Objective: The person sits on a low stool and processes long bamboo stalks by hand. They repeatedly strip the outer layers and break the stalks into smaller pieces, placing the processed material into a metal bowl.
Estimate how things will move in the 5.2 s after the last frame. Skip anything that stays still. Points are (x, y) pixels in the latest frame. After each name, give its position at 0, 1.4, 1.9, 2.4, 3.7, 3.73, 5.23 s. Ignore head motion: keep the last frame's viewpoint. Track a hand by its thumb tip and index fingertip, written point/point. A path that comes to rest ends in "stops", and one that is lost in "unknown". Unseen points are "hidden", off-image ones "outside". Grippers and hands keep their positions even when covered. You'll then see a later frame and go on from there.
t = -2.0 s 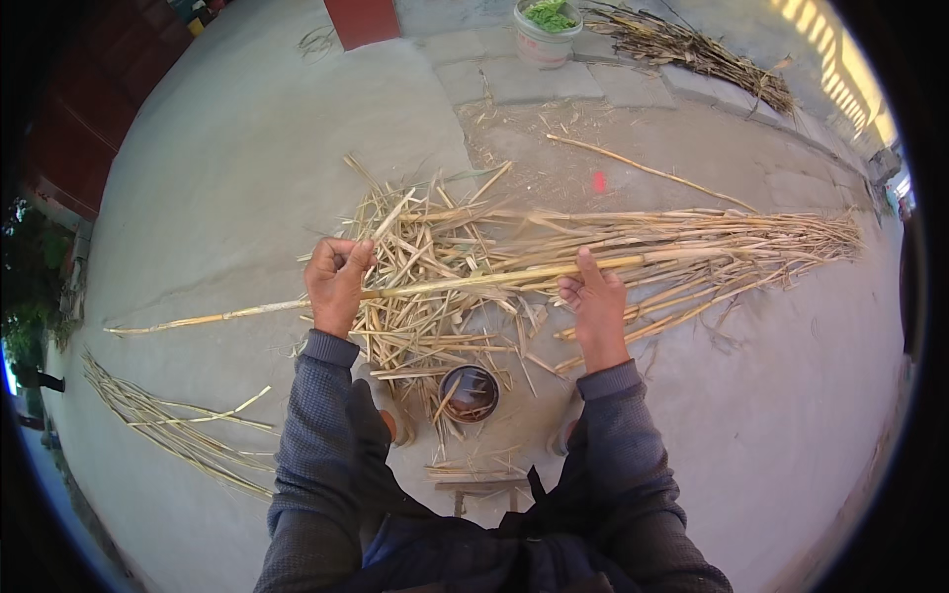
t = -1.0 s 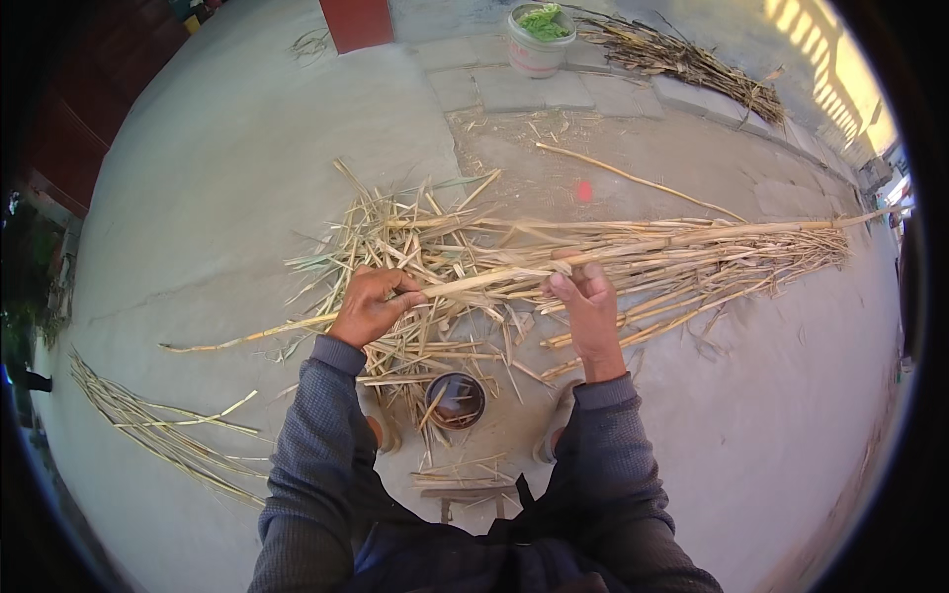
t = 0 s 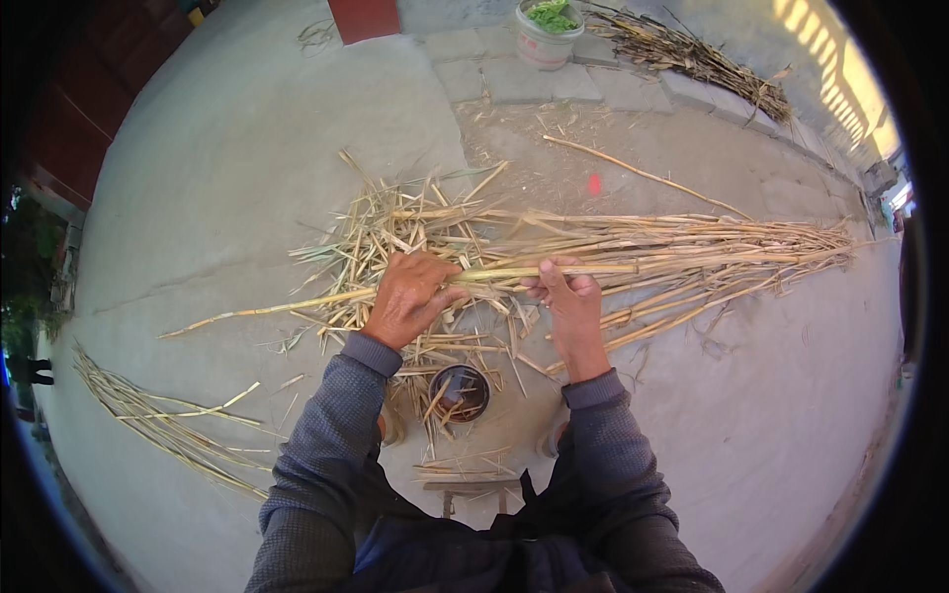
long bamboo stalk: (497, 274) (500, 288) (496, 292) (483, 289) (473, 277) (471, 276) (483, 275)
left hand: (449, 286)/(437, 268) (434, 312)/(429, 302) (447, 304)/(442, 299) (412, 292)/(399, 270) (377, 253)/(373, 255) (382, 257)/(375, 257) (419, 286)/(411, 276)
right hand: (548, 260)/(541, 262) (574, 263)/(567, 262) (551, 276)/(543, 272) (556, 262)/(549, 263) (565, 254)/(557, 263) (565, 254)/(557, 262) (549, 263)/(538, 254)

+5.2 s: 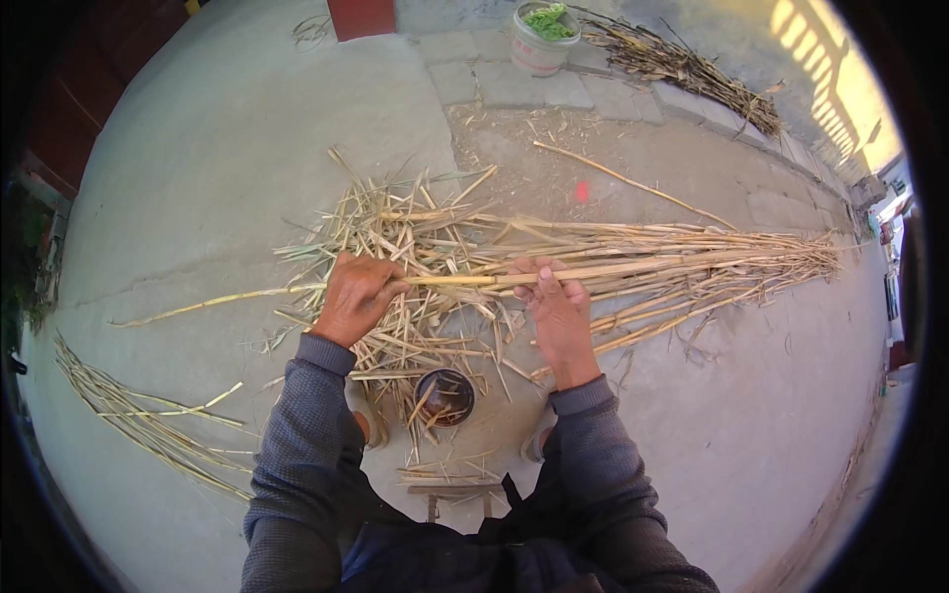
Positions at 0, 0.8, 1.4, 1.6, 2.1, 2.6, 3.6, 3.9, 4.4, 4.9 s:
long bamboo stalk: (474, 280) (492, 290) (486, 288) (483, 276) (450, 273) (423, 264) (469, 282) (458, 279) (461, 284) (457, 288)
left hand: (410, 290)/(402, 280) (458, 298)/(446, 291) (423, 291)/(412, 294) (404, 296)/(391, 291) (393, 290)/(381, 284) (364, 282)/(354, 277) (434, 300)/(419, 293) (385, 298)/(369, 290) (370, 261)/(359, 258) (402, 310)/(385, 307)
right hand: (542, 270)/(531, 261) (546, 265)/(526, 279) (532, 273)/(512, 275) (557, 258)/(540, 256) (516, 269)/(502, 266) (526, 272)/(530, 265) (510, 265)/(506, 274) (571, 252)/(558, 257) (538, 262)/(525, 264) (563, 255)/(553, 262)

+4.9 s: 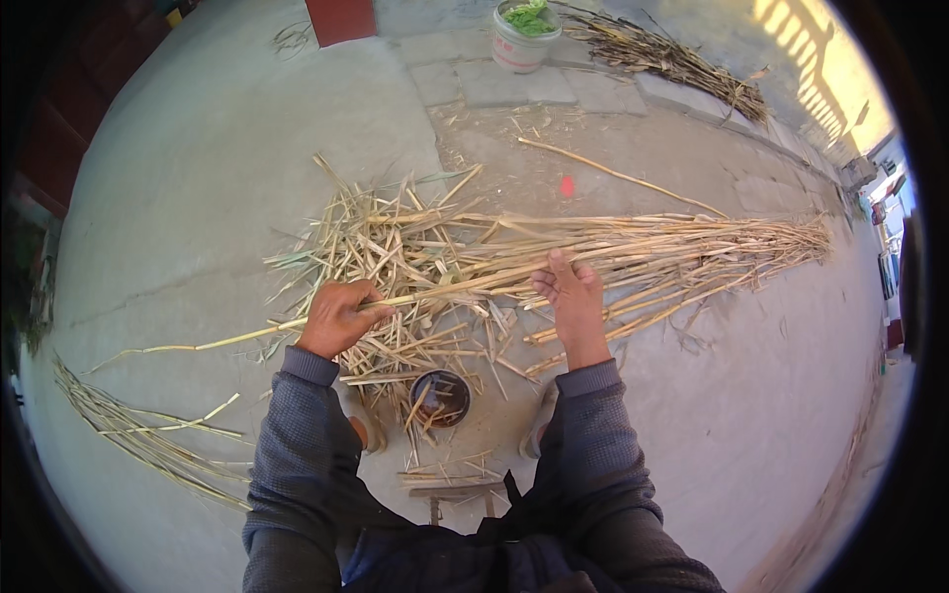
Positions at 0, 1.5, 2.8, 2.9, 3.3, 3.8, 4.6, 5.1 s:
long bamboo stalk: (445, 289) (446, 292) (421, 288) (421, 288) (422, 288) (418, 290) (459, 289) (458, 287)
left hand: (391, 313)/(375, 311) (416, 291)/(411, 294) (363, 279)/(351, 276) (374, 287)/(364, 281) (369, 284)/(363, 278) (351, 269)/(337, 265) (427, 297)/(417, 296) (434, 295)/(424, 302)
right hand: (550, 251)/(540, 258) (521, 267)/(511, 263) (532, 253)/(532, 261) (531, 253)/(531, 261) (533, 253)/(528, 259) (533, 256)/(524, 261) (519, 260)/(512, 274) (520, 259)/(510, 273)

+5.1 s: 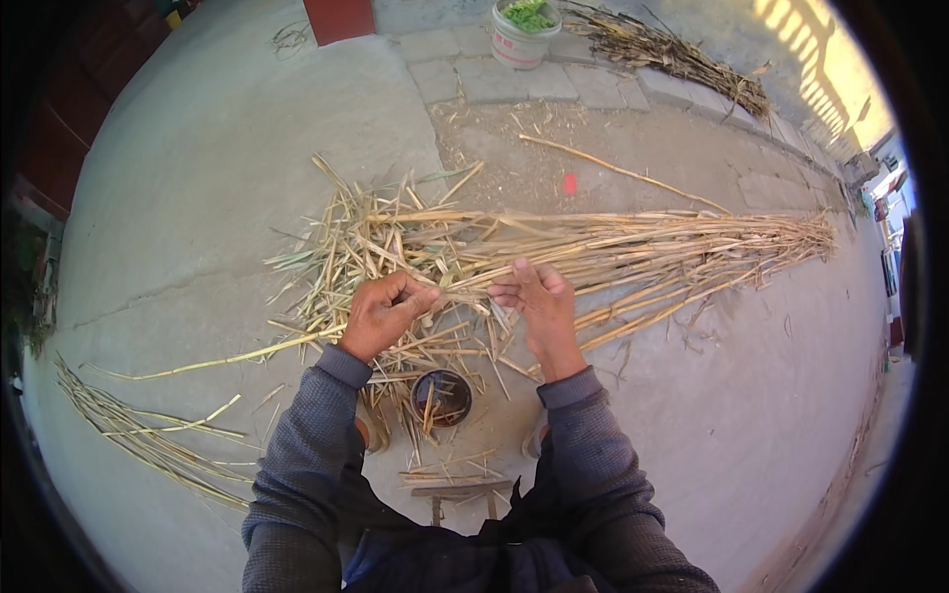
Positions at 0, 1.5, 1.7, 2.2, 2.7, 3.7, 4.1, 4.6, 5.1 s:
long bamboo stalk: (457, 288) (420, 282) (427, 287) (435, 295) (434, 299) (430, 294) (441, 298) (436, 296) (444, 298)
left hand: (433, 296)/(423, 303) (389, 291)/(372, 303) (378, 295)/(362, 310) (426, 312)/(418, 300) (430, 318)/(418, 304) (401, 291)/(397, 294) (433, 308)/(425, 292) (407, 307)/(399, 305) (430, 313)/(418, 308)
right hand: (520, 259)/(510, 273) (488, 317)/(508, 300) (499, 284)/(502, 274) (492, 274)/(484, 274) (490, 276)/(482, 276) (487, 281)/(481, 277) (471, 288)/(464, 282) (513, 265)/(506, 267) (493, 269)/(488, 278)

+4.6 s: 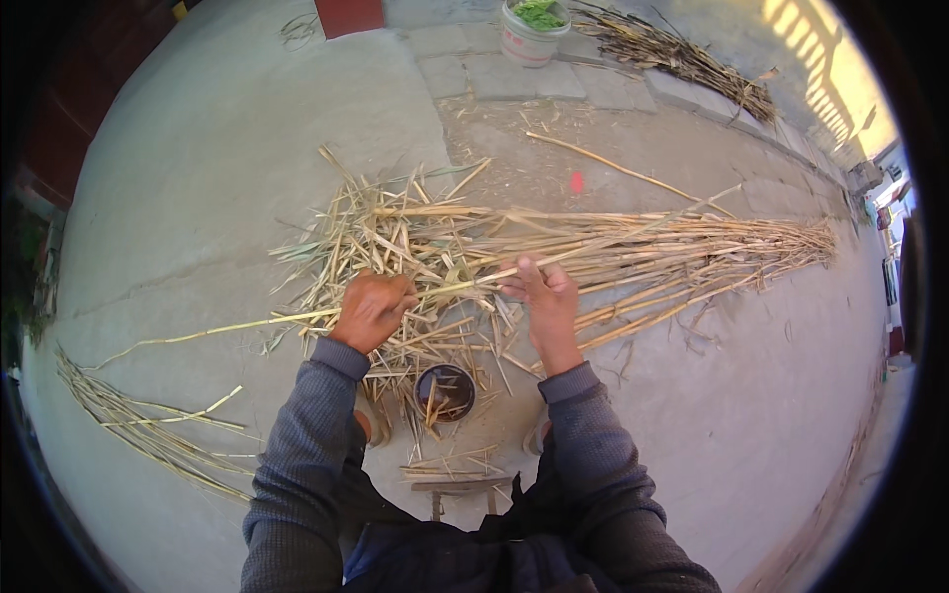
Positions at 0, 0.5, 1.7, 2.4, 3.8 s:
long bamboo stalk: (445, 289) (453, 292) (423, 283) (436, 299) (423, 303)
left hand: (415, 300)/(407, 298) (438, 306)/(426, 301) (403, 296)/(397, 298) (396, 269)/(392, 270) (390, 274)/(375, 264)
right hand: (522, 260)/(515, 262) (502, 264)/(497, 273) (505, 301)/(507, 288) (532, 256)/(523, 266) (523, 260)/(519, 274)

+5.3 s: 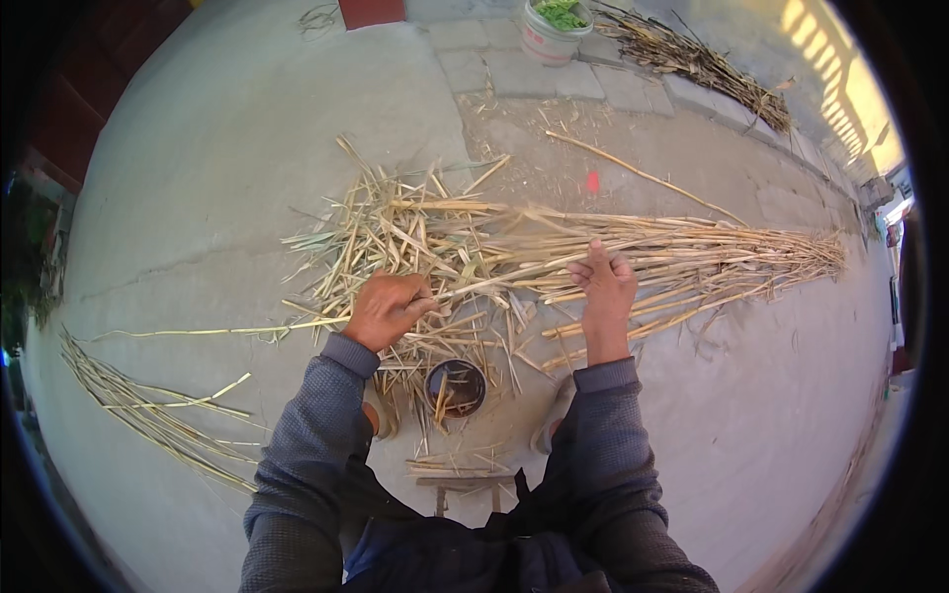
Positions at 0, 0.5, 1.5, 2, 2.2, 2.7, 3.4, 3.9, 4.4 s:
long bamboo stalk: (437, 298) (422, 293) (357, 308) (219, 356) (187, 399) (184, 449) hidden hidden hidden
left hand: (433, 308)/(423, 303) (416, 303)/(405, 300) (398, 302)/(386, 298) (304, 333)/(293, 325) (248, 391)/(237, 383) (224, 472)/(222, 467) (448, 383)/(430, 370) (443, 412)/(444, 400) (391, 303)/(390, 286)
right hand: (592, 241)/(587, 258) (495, 267)/(486, 258) (510, 276)/(512, 263) (499, 280)/(503, 271) (494, 296)/(498, 282) (502, 330)/(504, 312) (595, 341)/(604, 335) (594, 377)/(602, 373) (593, 372)/(602, 371)

